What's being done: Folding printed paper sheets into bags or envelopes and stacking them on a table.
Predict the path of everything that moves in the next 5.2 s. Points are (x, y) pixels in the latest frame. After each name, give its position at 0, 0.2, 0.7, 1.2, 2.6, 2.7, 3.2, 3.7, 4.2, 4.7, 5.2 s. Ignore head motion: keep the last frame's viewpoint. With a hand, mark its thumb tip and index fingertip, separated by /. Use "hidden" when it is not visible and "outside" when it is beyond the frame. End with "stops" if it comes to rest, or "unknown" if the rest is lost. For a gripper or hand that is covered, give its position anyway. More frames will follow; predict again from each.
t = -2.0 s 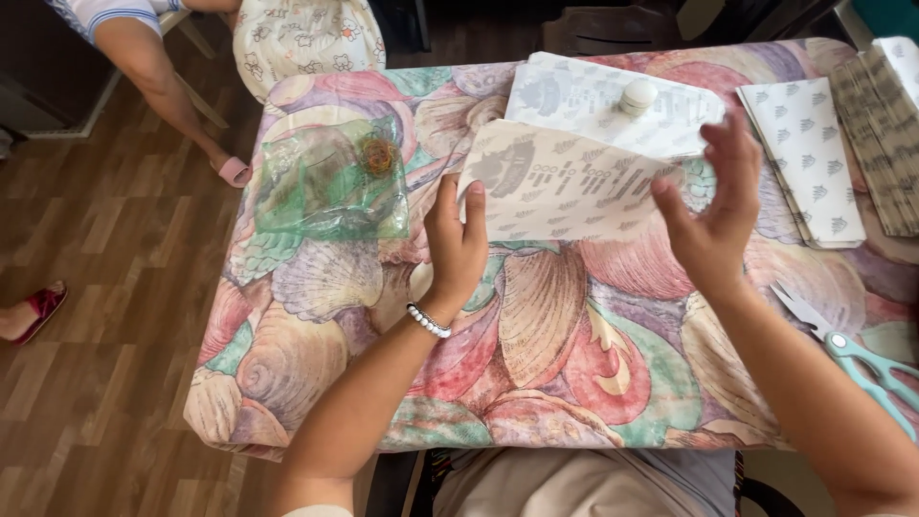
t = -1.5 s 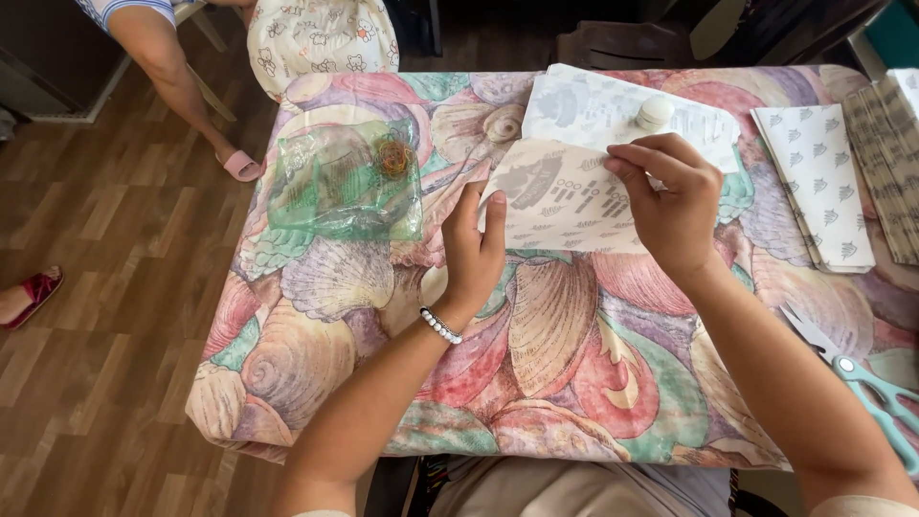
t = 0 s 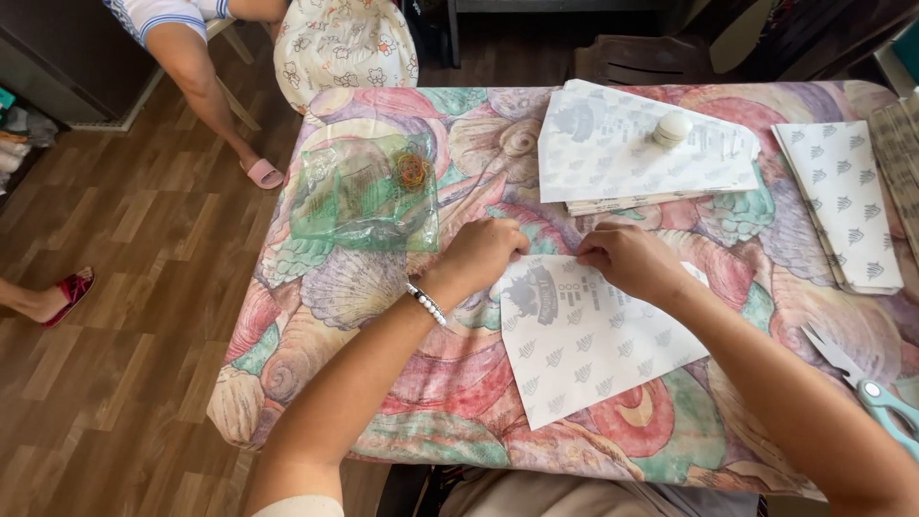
left hand: (513, 255)/(521, 257) (515, 255)/(520, 258) (511, 253)/(515, 259) (519, 257)/(522, 264) (497, 267)/(505, 265) (499, 263)/(508, 257) (541, 289)/(568, 260) (535, 296)/(547, 261) (547, 303)/(552, 262) (553, 302)/(559, 265) (553, 306)/(569, 263)
right hand: (583, 257)/(584, 256) (594, 259)/(594, 257) (635, 261)/(634, 261) (646, 272)/(623, 268) (642, 283)/(584, 269) (642, 283)/(585, 270) (654, 291)/(596, 273) (655, 290)/(614, 276) (657, 287)/(616, 275) (694, 292)/(671, 283) (691, 294)/(658, 287)

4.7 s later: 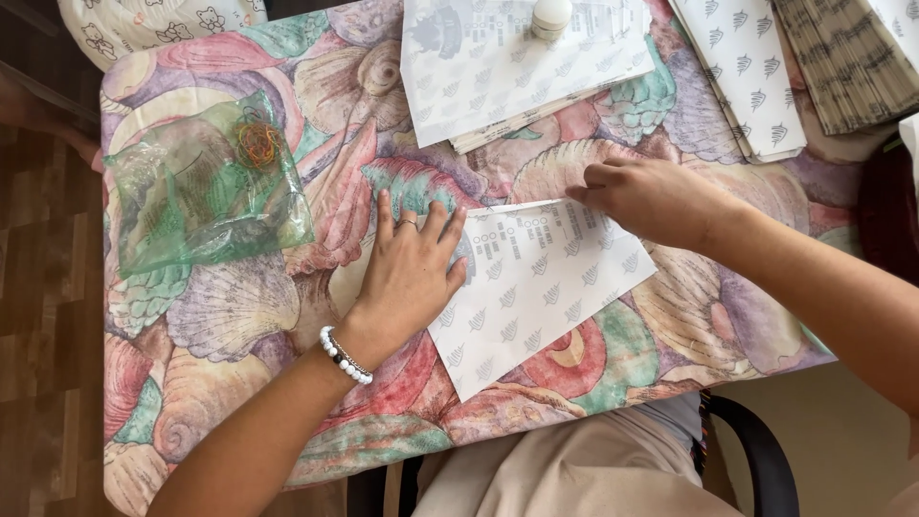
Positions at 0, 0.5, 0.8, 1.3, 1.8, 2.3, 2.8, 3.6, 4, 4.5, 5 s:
left hand: (463, 260)/(461, 214) (464, 263)/(471, 210) (464, 265)/(468, 216) (465, 264)/(478, 207) (472, 255)/(481, 222) (492, 256)/(508, 207) (496, 259)/(520, 209) (497, 248)/(521, 205) (499, 246)/(529, 208) (496, 246)/(528, 211) (466, 254)/(482, 216)
right hand: (608, 207)/(583, 202) (606, 209)/(571, 209) (604, 216)/(560, 210) (607, 218)/(561, 206) (602, 219)/(554, 209) (607, 217)/(559, 205) (612, 217)/(587, 213) (612, 212)/(592, 211) (612, 213)/(611, 214) (657, 201)/(665, 203) (575, 225)/(553, 202)

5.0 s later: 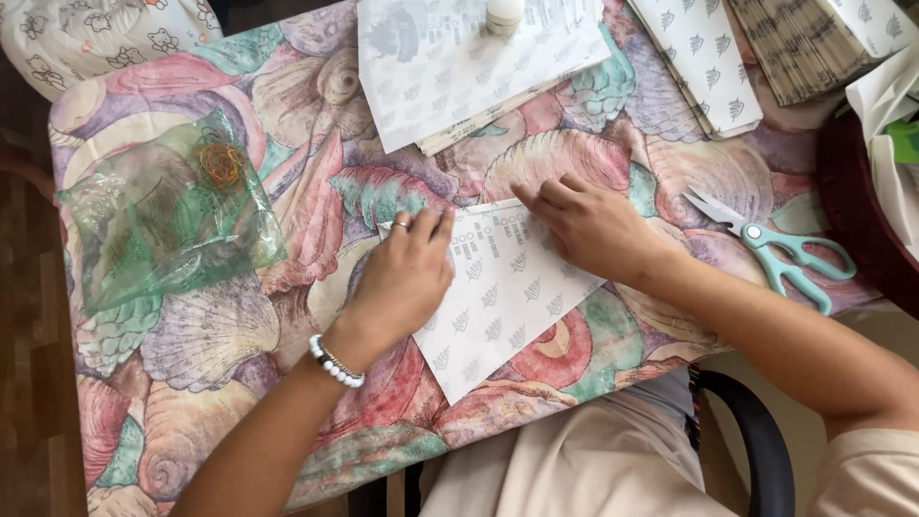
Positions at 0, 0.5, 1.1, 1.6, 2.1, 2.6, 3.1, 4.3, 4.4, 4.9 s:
white leaf-printed paper sheet: (495, 281) (498, 284) (511, 283) (507, 277) (589, 133) (623, 150) (556, 252) (576, 258) stops
left hand: (440, 258)/(452, 219) (469, 253)/(478, 209) (498, 236)/(506, 211) (520, 213)/(519, 197) (519, 156)/(521, 136) (489, 247)/(462, 162) (440, 225)/(451, 214) (468, 319)/(478, 312) (464, 314)/(475, 311) (454, 308)/(465, 309)
right hand: (545, 219)/(522, 198) (544, 217)/(529, 206) (710, 212)/(670, 189) (684, 229)/(712, 167) (622, 171)/(672, 70) (671, 139)/(672, 11) (524, 220)/(482, 199) (525, 346)/(532, 314) (530, 340)/(533, 315) (533, 321)/(539, 312)

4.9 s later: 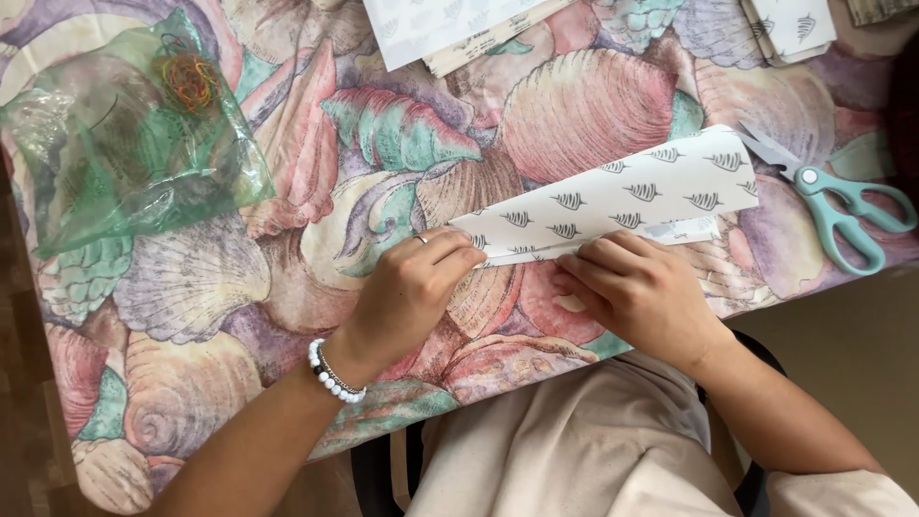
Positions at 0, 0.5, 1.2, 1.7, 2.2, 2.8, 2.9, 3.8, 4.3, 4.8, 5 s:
white leaf-printed paper sheet: (610, 205) (607, 216) (596, 210) (594, 210) (603, 208) (592, 211) (592, 210) (595, 210) (584, 216) (588, 213) (591, 211)
left hand: (469, 258)/(481, 259) (464, 263)/(483, 260) (481, 267)/(491, 267) (474, 260)/(495, 257) (467, 262)/(487, 260) (465, 262)/(487, 261) (463, 259)/(484, 264) (464, 270)/(497, 251) (451, 271)/(503, 240) (474, 283)/(541, 256) (506, 269)/(539, 256)
right hand: (558, 273)/(565, 264) (566, 290)/(572, 272) (582, 257)/(573, 258) (628, 250)/(611, 245) (575, 264)/(554, 245) (617, 250)/(599, 243) (630, 249)/(612, 244) (571, 262)/(546, 209) (554, 217)/(552, 189) (631, 234)/(629, 176) (651, 262)/(633, 243)

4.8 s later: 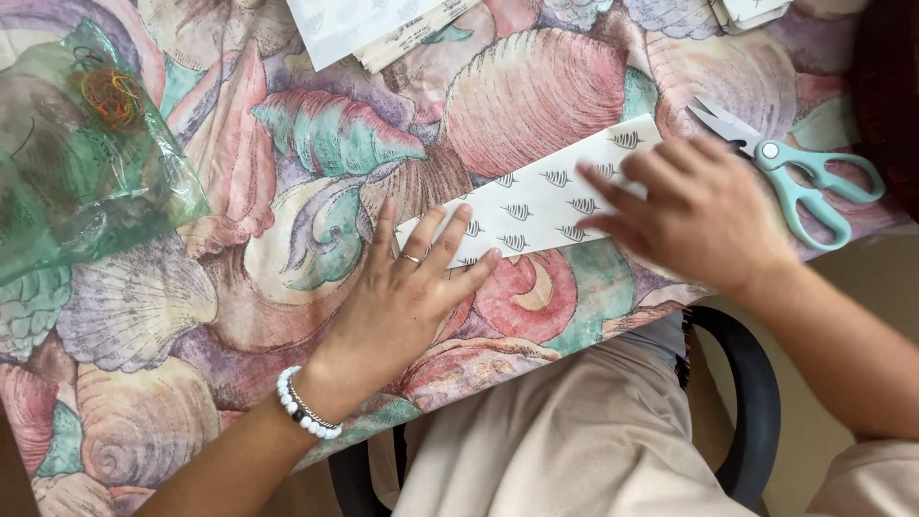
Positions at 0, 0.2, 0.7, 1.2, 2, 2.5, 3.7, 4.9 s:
left hand: (428, 286)/(493, 255) (458, 270)/(492, 254) (444, 261)/(497, 241) (469, 268)/(512, 246) (446, 267)/(522, 242) (456, 267)/(518, 228) (448, 270)/(514, 244) (456, 268)/(502, 234)
right hand: (586, 224)/(579, 164) (609, 251)/(589, 233) (615, 246)/(601, 231) (618, 237)/(603, 224) (625, 232)/(630, 228) (634, 235)/(595, 229) (632, 146)/(639, 128) (525, 240)/(499, 179)

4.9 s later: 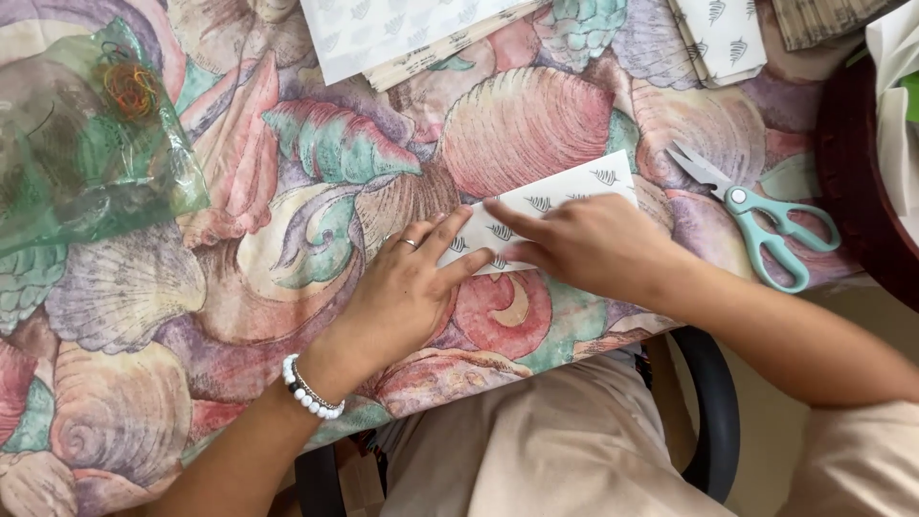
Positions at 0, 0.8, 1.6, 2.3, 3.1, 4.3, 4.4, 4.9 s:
white leaf-printed paper sheet: (524, 225) (515, 231) (511, 230) (542, 233) (544, 152) outside outside outside
white leaf-printed paper sheet: (395, 22) (395, 22) (395, 22) (395, 22) (395, 22) (395, 22) (395, 22) outside
left hand: (441, 280)/(488, 252) (451, 327)/(466, 270) (441, 326)/(463, 271) (507, 230)/(502, 194) (495, 167)/(486, 148) (485, 190)/(476, 148) (494, 204)/(488, 158) (387, 80)/(389, 78)
right hand: (508, 259)/(489, 200) (577, 269)/(557, 266) (505, 251)/(493, 208) (632, 280)/(669, 220) (569, 234)/(672, 142) outside outside (426, 13)/(419, 16)

